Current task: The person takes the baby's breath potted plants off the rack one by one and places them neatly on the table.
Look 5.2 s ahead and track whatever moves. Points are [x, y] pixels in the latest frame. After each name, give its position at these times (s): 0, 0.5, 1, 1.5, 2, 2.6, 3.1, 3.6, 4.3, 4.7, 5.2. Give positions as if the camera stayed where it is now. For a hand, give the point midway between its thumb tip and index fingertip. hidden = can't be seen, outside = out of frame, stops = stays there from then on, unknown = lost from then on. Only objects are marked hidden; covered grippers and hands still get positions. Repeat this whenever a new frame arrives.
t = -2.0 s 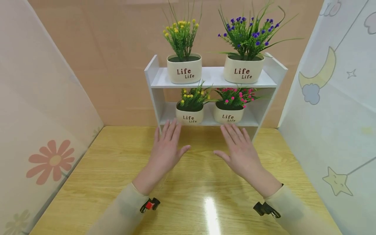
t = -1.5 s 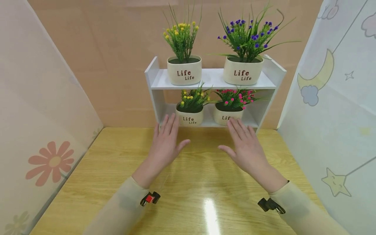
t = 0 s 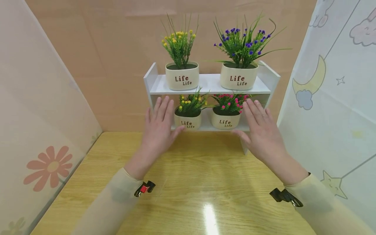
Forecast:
purple-flowered plant in cream pot: [240, 67] [240, 67] [240, 67] [240, 67] [240, 67] [240, 68] [240, 68] [241, 66] [245, 67] [247, 75] [252, 88]
right hand: [242, 117] [247, 100] [252, 83] [254, 73] [254, 64] [247, 64] [246, 67] [245, 65] [245, 68] [249, 79] [257, 94]

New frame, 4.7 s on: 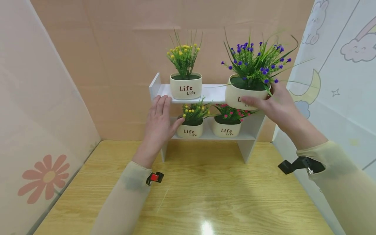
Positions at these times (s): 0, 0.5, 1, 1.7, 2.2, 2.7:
purple-flowered plant in cream pot: [248, 85] [253, 97] [254, 114] [252, 134] [248, 146] [244, 157]
right hand: [250, 89] [258, 103] [259, 115] [259, 133] [255, 145] [250, 158]

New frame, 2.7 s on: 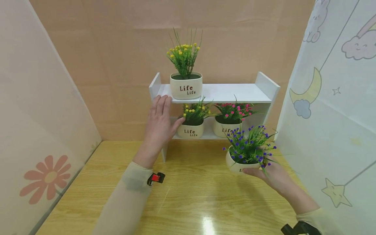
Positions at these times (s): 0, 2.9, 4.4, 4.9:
purple-flowered plant in cream pot: [245, 157] [243, 176] stops
right hand: [251, 158] [249, 180] [265, 163] [263, 145]

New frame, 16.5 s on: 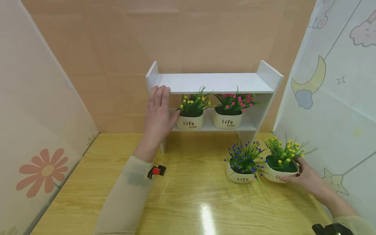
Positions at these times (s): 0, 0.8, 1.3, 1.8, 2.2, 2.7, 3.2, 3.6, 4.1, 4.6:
right hand: [294, 168] [295, 172] [295, 172] [298, 170] [305, 160] [310, 149] [306, 133] [294, 117] [276, 110] [265, 104]

